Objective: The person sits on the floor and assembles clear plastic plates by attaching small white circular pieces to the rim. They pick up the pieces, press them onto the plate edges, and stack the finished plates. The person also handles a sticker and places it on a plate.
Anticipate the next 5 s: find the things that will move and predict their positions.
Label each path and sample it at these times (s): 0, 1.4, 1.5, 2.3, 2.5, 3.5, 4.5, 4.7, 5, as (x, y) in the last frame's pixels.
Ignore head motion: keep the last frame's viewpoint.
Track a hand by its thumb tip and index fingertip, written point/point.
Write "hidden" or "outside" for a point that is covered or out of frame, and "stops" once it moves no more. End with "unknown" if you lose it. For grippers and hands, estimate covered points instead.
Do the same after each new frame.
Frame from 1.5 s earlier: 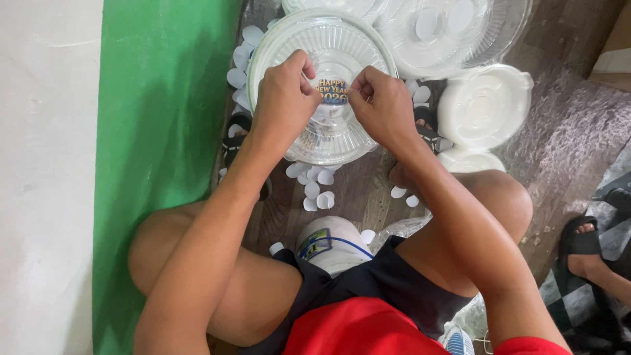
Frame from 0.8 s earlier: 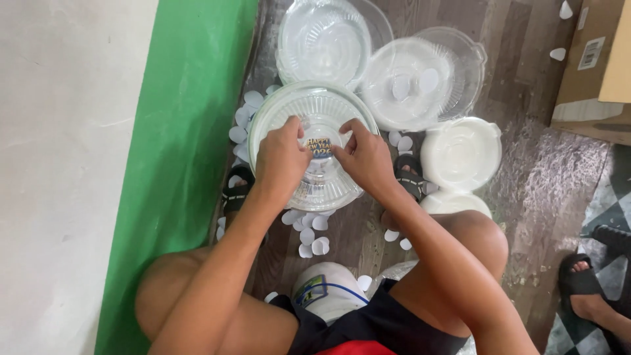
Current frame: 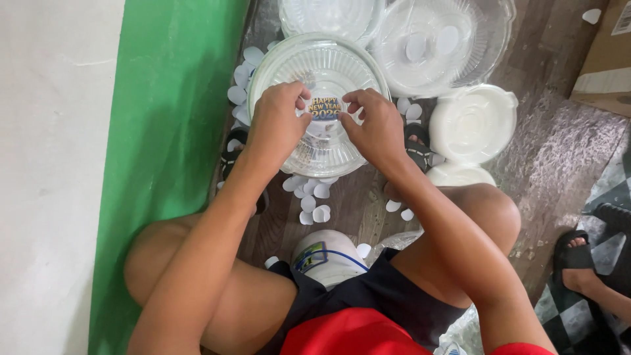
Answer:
Happy New Year round sticker: (324, 108) (335, 111) (334, 113) (353, 120) (366, 121) hidden hidden hidden hidden
clear ribbed plastic plate: (319, 105) (331, 119) (330, 119) (343, 124) (353, 126) (348, 102) (385, 129) stops
left hand: (307, 117)/(308, 102) (307, 104)/(267, 87) (306, 105)/(266, 89) (301, 95)/(282, 85) (297, 101)/(309, 88) (361, 128)/(367, 101) (397, 154)/(400, 118) (389, 153)/(394, 117) (390, 165)/(396, 118)
right hand: (343, 116)/(345, 102) (354, 172)/(338, 130) (353, 174)/(337, 132) (343, 183)/(349, 135) (334, 184)/(349, 130) (348, 160)/(392, 90) (378, 170)/(406, 96) (380, 170)/(402, 98) (381, 166)/(397, 99)

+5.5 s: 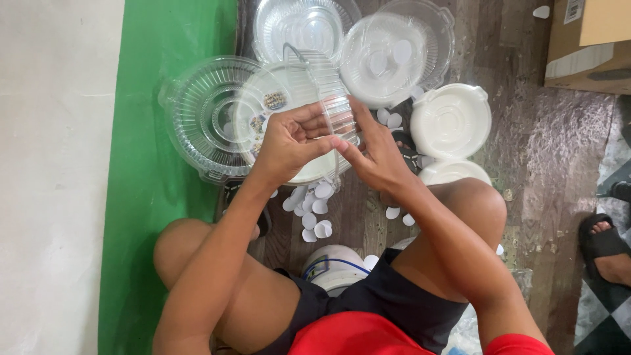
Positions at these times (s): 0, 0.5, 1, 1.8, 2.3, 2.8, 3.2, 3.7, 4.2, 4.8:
Happy New Year round sticker: hidden hidden hidden hidden hidden (462, 68) (414, 23) (414, 56) (392, 60) (380, 62)
clear ribbed plastic plate: (321, 106) (325, 110) (331, 105) (349, 101) (404, 88) (457, 69) (418, 31) (412, 53) (391, 58) (383, 59)
clear ribbed plastic plate: (219, 118) (224, 105) (232, 88) (245, 89) (288, 106) (174, 141) (236, 164) (267, 143) (281, 132) (275, 72)
left hand: (343, 143)/(341, 102) (326, 141)/(325, 108) (325, 122)/(334, 98) (371, 121)/(360, 97) (261, 112)/(264, 111) (28, 201)/(45, 193) (142, 177)/(150, 190) (173, 133)/(179, 134) (198, 114)/(204, 115) (178, 70)/(198, 74)
right hand: (334, 140)/(339, 90) (334, 144)/(347, 92) (331, 144)/(357, 83) (373, 133)/(380, 75) (446, 96)/(447, 66) (518, 97)/(511, 70) (472, 58)/(465, 28) (447, 79)/(462, 63) (430, 81)/(446, 59) (398, 41)/(398, 32)

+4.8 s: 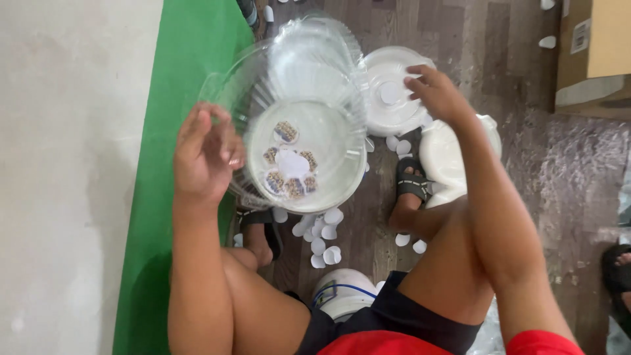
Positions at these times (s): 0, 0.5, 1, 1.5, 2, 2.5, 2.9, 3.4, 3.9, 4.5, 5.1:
clear ribbed plastic plate: (291, 113) (371, 145) (349, 101) (386, 106) (361, 118) (311, 155) stops
Happy New Year round sticker: (292, 164) (292, 164) (292, 164) (299, 160) (286, 150) (291, 164) (285, 163) (331, 150) (359, 139) (362, 123) (317, 161)
left hand: (203, 116)/(220, 118) (284, 116)/(295, 135) (282, 128)/(258, 105) (298, 170)/(293, 151) (290, 153)/(285, 153) (292, 163)/(286, 167) (287, 164)/(281, 167) (336, 166)/(332, 155) (360, 143)/(354, 138) (358, 130)/(360, 123) (308, 153)/(321, 151)
right hand: (409, 80)/(408, 70) (498, 134)/(419, 112) (402, 136)/(408, 102) (443, 122)/(437, 101) (413, 119)/(408, 105) (367, 137)/(391, 119) (358, 141)/(367, 117) (338, 150)/(327, 150) (365, 142)/(351, 137) (362, 135)/(358, 125) (319, 166)/(317, 148)

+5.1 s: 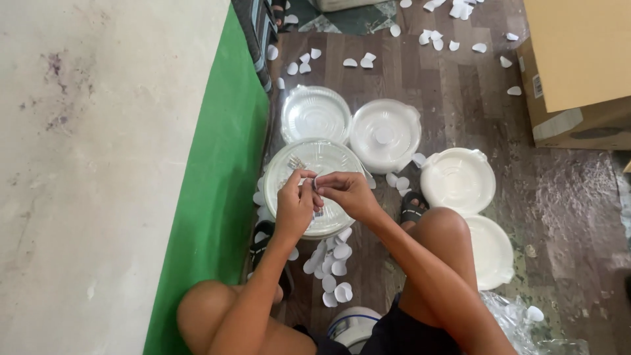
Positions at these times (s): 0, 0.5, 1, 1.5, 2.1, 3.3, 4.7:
Happy New Year round sticker: (314, 184) (295, 189) (294, 189) (299, 188) (301, 188) (297, 180) (299, 175)
left hand: (307, 180)/(317, 179) (288, 185)/(299, 183) (288, 188)/(298, 178) (293, 193)/(301, 177) (296, 190)/(302, 171) (291, 187)/(294, 166) (296, 183)/(293, 159)
right hand: (317, 192)/(314, 178) (298, 196)/(295, 182) (296, 197)/(294, 185) (302, 202)/(298, 191) (303, 201)/(301, 181) (299, 195)/(300, 180) (302, 193)/(303, 180)

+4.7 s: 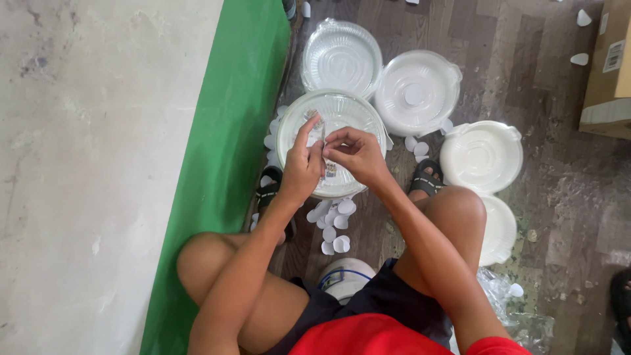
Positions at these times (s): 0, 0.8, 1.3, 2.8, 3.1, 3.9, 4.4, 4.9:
Happy New Year round sticker: (322, 135) (322, 131) (325, 134) (325, 134) (324, 134) (322, 134) (336, 126) (349, 129)
left hand: (319, 144)/(319, 116) (317, 139)/(316, 111) (320, 141)/(320, 115) (318, 141)/(319, 116) (318, 140)/(319, 115) (315, 141)/(316, 117) (329, 134)/(329, 109) (342, 137)/(344, 113)
right hand: (323, 155)/(326, 140) (324, 149)/(326, 132) (327, 153)/(330, 131) (325, 154)/(330, 120) (324, 154)/(330, 119) (324, 154)/(329, 124) (340, 149)/(349, 118) (353, 149)/(358, 123)

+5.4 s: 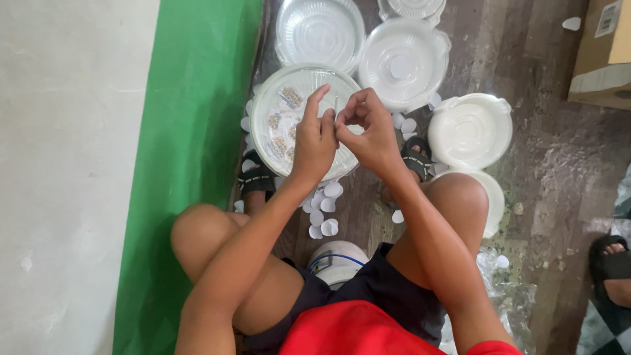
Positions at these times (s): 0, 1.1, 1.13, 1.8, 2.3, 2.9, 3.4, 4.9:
Happy New Year round sticker: (335, 110) (334, 109) (333, 110) (332, 112) (327, 112) (326, 113) (326, 111) (318, 110)
left hand: (328, 113)/(330, 86) (324, 112)/(333, 86) (325, 113)/(334, 87) (324, 116)/(334, 89) (319, 115)/(329, 89) (319, 113)/(327, 88) (316, 111)/(325, 86) (312, 115)/(316, 104)
right hand: (338, 124)/(346, 106) (334, 127)/(344, 108) (334, 127)/(343, 109) (335, 124)/(336, 105) (332, 120)/(331, 105) (328, 124)/(330, 103) (329, 123)/(331, 94) (332, 124)/(343, 92)

